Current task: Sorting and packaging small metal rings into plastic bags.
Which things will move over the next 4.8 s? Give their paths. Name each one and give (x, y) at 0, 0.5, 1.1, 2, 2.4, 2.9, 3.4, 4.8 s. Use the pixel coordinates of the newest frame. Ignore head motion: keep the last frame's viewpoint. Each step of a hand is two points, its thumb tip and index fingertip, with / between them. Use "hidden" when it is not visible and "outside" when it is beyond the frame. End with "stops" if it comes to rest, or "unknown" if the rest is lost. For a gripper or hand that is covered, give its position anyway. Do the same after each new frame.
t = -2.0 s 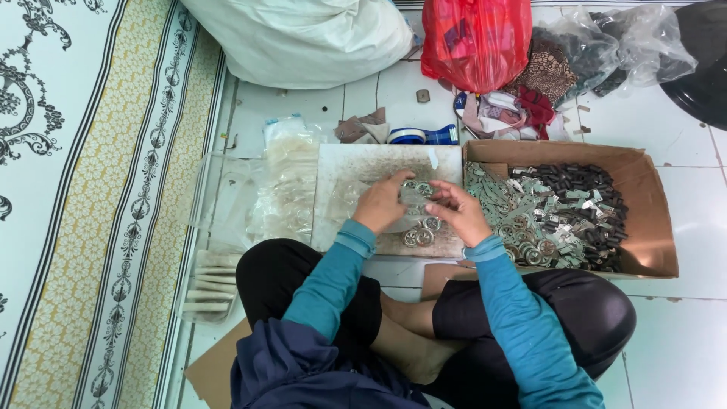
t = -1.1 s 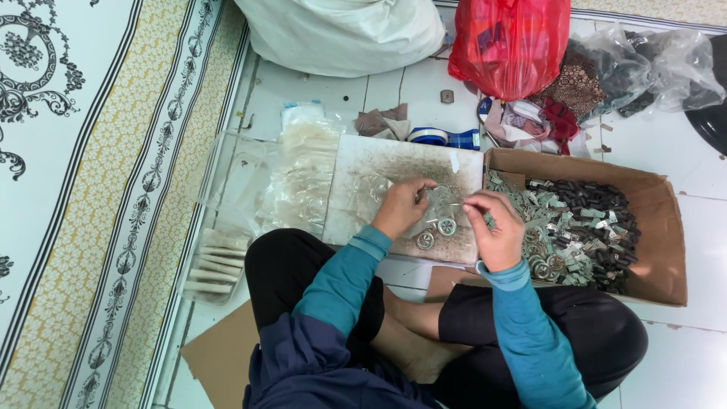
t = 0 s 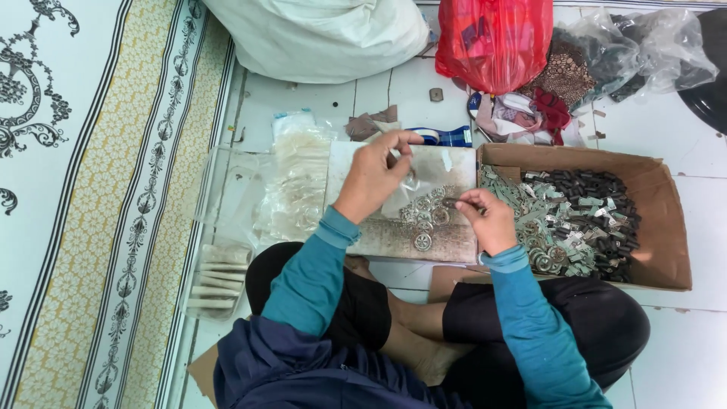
clear plastic bag: (411, 182) (421, 188) (427, 176) (417, 186) (389, 179) (422, 183) (418, 183) (417, 170)
spoked metal ring: (451, 201) (427, 175) hidden hidden hidden hidden hidden hidden
spoked metal ring: (424, 242) (424, 242) (424, 242) (459, 184) hidden hidden hidden hidden
spoked metal ring: (441, 215) (441, 215) (441, 215) (441, 215) (441, 215) (441, 230) (427, 168) hidden
spoked metal ring: hidden hidden hidden hidden hidden hidden (460, 135) (459, 223)
left hand: (404, 160)/(419, 139) (413, 168)/(426, 147) (404, 165)/(424, 162) (408, 172)/(427, 155) (374, 156)/(395, 126) (409, 169)/(432, 145) (405, 171)/(422, 147) (396, 163)/(415, 132)
right hand: (457, 205)/(461, 199) (442, 175)/(446, 170) (446, 160)/(461, 135) (469, 187)/(473, 176) (440, 193)/(443, 184) (429, 231)/(440, 225) (463, 151)/(469, 145) (468, 169)/(472, 162)

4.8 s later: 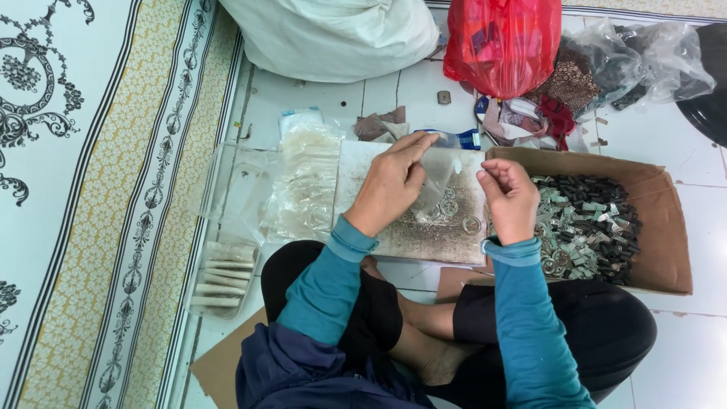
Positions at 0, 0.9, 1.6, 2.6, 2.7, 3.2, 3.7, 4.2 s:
clear plastic bag: (436, 170) (448, 183) (426, 173) (415, 171) (430, 177) (437, 181) (417, 168) (432, 170)
spoked metal ring: (470, 225) (453, 173) hidden hidden hidden hidden hidden hidden
spoked metal ring: hidden hidden (445, 196) (448, 192) (448, 193) (461, 158) hidden hidden
left hand: (414, 163)/(435, 132) (428, 177)/(447, 153) (408, 164)/(428, 135) (399, 166)/(416, 131) (409, 170)/(426, 142) (420, 171)/(438, 144) (398, 162)/(414, 125) (416, 165)/(433, 133)
right hand: (481, 171)/(484, 164) (467, 166)/(476, 149) (448, 218)/(459, 207) (444, 200)/(452, 183) (445, 200)/(453, 183) (469, 160)/(477, 142) (431, 211)/(446, 203) (430, 214)/(441, 208)

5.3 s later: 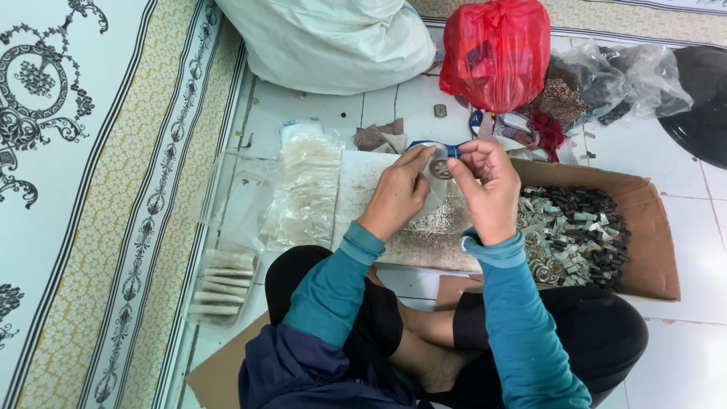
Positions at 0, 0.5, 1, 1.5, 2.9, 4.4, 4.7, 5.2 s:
clear plastic bag: (435, 180) (422, 176) (428, 182) (427, 179) (441, 218) (438, 240) stops
spoked metal ring: hidden (437, 201) (461, 166) hidden hidden hidden hidden hidden
left hand: (423, 175)/(437, 145) (408, 169)/(420, 138) (413, 169)/(425, 138) (411, 167)/(420, 134) (414, 195)/(419, 178) (443, 237)/(448, 207) (450, 249)/(453, 218) (410, 232)/(433, 215)
right hand: (449, 160)/(463, 147) (431, 204)/(440, 190) (465, 166)/(472, 152) (424, 209)/(440, 169) (451, 251)/(453, 246) (458, 270)/(438, 268) (462, 244)/(446, 234) (469, 247)/(449, 229)

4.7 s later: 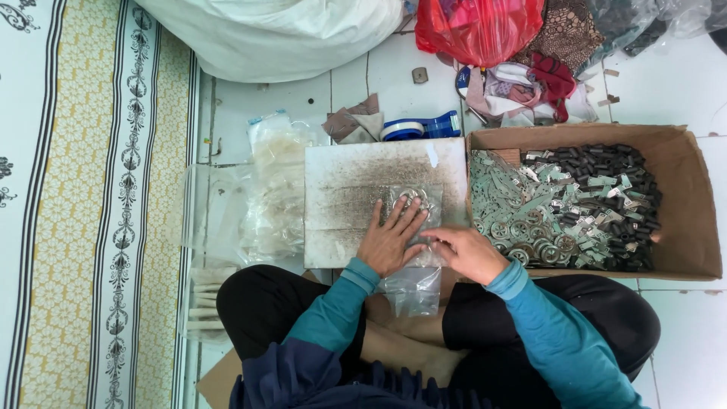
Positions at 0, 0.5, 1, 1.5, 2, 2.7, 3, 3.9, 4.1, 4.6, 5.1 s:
clear plastic bag: (411, 248) (413, 242) (413, 234) (434, 188) (416, 192) (409, 227) (404, 229) (407, 237) (407, 238) (407, 232) (401, 231)
left hand: (426, 246)/(428, 211) (385, 229)/(405, 210) (400, 237)/(417, 228) (397, 166)/(399, 188) (397, 200)/(404, 201) (404, 216)/(412, 199) (421, 235)/(429, 203) (410, 232)/(414, 197) (409, 237)/(409, 203) (388, 272)/(387, 266) (401, 295)/(404, 305)
right hand: (435, 243)/(418, 232) (449, 241)/(426, 223) (435, 269)/(418, 233) (456, 164)/(447, 164) (442, 196)/(435, 189) (418, 261)/(405, 248) (417, 277)/(404, 262) (437, 259)/(425, 245) (418, 237)/(408, 218) (362, 232)/(360, 202) (360, 233)/(358, 201)

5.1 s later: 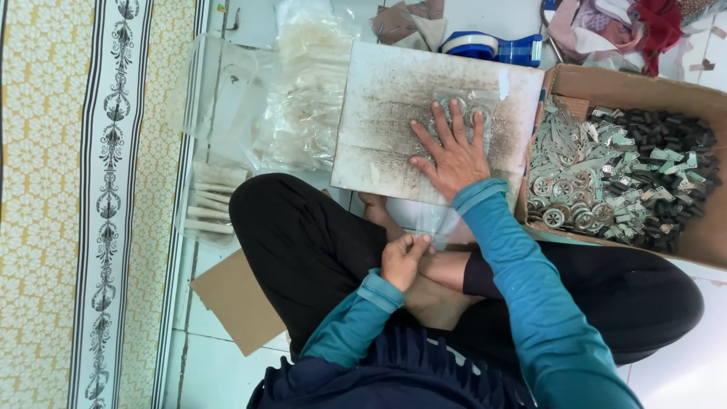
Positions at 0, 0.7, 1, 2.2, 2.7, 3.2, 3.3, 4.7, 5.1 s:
clear plastic bag: (452, 168) (454, 169) (453, 169) (458, 167) (461, 169) (467, 162) (466, 157) stops
left hand: (432, 236)/(432, 247) (410, 229)/(413, 228) (414, 240)/(419, 241) (430, 227)/(429, 237) (435, 244)/(410, 204) (453, 208)/(459, 202) (452, 203)/(456, 198) (454, 170)/(460, 150) (471, 217)/(483, 173)
right hand: (410, 161)/(411, 123) (409, 162)/(411, 124) (409, 161)/(410, 122) (453, 249)/(464, 185) (474, 227)/(458, 205) (489, 220)/(472, 207) (489, 210)/(475, 200) (485, 174)/(486, 158) (484, 173)/(488, 158)

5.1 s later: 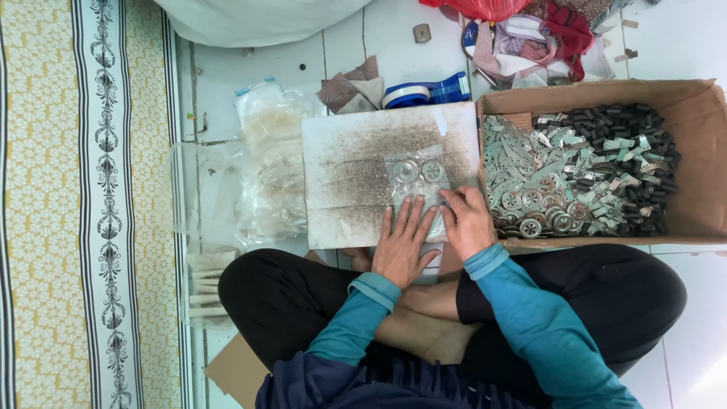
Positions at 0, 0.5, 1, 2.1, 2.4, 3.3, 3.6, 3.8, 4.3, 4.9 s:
left hand: (439, 250)/(436, 208) (428, 245)/(425, 208) (426, 241)/(423, 214) (411, 218)/(407, 214) (411, 211)/(406, 208) (428, 229)/(425, 208) (427, 234)/(424, 208) (420, 231)/(419, 214) (425, 229)/(415, 220) (417, 226)/(411, 220)
right hand: (442, 205)/(441, 191) (430, 237)/(432, 206) (433, 242)/(430, 209) (445, 213)/(443, 206) (443, 209)/(446, 200) (434, 229)/(434, 215) (435, 231)/(434, 214) (437, 229)/(435, 216) stops

